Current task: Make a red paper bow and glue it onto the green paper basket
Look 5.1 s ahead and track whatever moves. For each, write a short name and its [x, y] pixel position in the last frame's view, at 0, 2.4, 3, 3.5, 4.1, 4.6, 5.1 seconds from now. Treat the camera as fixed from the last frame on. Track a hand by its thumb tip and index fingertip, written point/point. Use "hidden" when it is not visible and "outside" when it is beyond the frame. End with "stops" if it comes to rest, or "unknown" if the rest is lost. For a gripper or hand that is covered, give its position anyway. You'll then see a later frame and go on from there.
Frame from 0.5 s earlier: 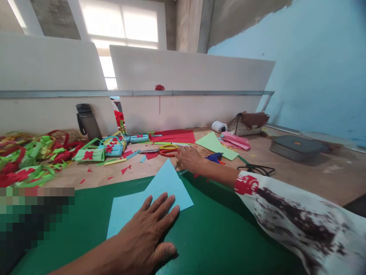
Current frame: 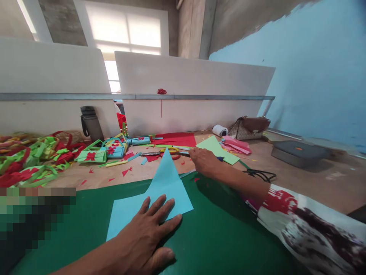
yellow utility knife: [185, 153] [200, 207] [202, 209] [200, 209] [200, 212] [188, 213] [186, 215]
right hand: [190, 163]/[190, 156] [216, 203]/[207, 209] [223, 207]/[206, 209] [221, 210]/[204, 211] [219, 211]/[202, 213] [209, 214]/[192, 216] [207, 216]/[192, 220]

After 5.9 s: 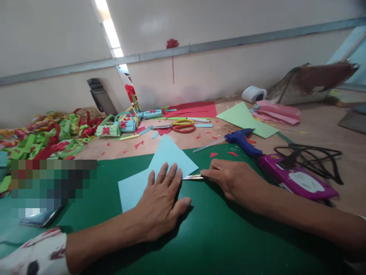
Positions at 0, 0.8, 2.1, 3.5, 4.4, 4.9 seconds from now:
light blue paper sheet: [166, 159] [170, 170] [165, 170] [171, 167] stops
yellow utility knife: [196, 177] [188, 180] [157, 204] [186, 141] [196, 140] [209, 146]
left hand: [191, 200]/[183, 173] [167, 174]/[178, 166] [167, 173]/[178, 166] [168, 175]/[165, 158] [167, 179]/[164, 172] [165, 174]/[167, 156]
right hand: [214, 175]/[203, 179] [205, 179]/[194, 183] [179, 202]/[166, 206] [198, 147]/[186, 137] [203, 141]/[197, 139] [193, 168]/[184, 151]

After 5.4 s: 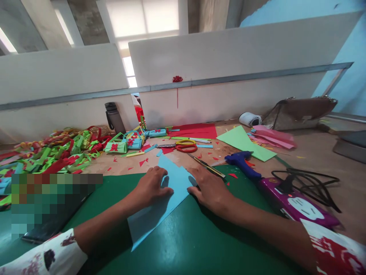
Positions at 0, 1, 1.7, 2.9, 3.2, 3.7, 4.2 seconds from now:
light blue paper sheet: [176, 183] [176, 184] [180, 181] [179, 173] [169, 190] [176, 191] [188, 214]
light blue paper strip: hidden [156, 222] [151, 219] [153, 214] [122, 192] [113, 204] [113, 204]
left hand: [170, 189]/[168, 179] [180, 195]/[175, 167] [170, 177]/[174, 171] [174, 178]/[170, 182] [142, 161]/[140, 158] [162, 170]/[163, 150] [161, 180]/[160, 179]
right hand: [191, 189]/[186, 170] [186, 179]/[184, 161] [187, 175]/[183, 164] [189, 172]/[184, 179] [189, 178]/[188, 179] [193, 178]/[190, 171] [197, 187]/[189, 164]

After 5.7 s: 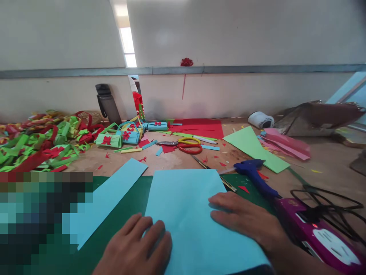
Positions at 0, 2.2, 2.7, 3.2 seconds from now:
light blue paper sheet: [192, 218] [190, 225] [191, 233] [189, 226]
left hand: [154, 251]/[170, 239] [159, 207]/[155, 214] [158, 211]/[152, 224] [152, 204]/[158, 184]

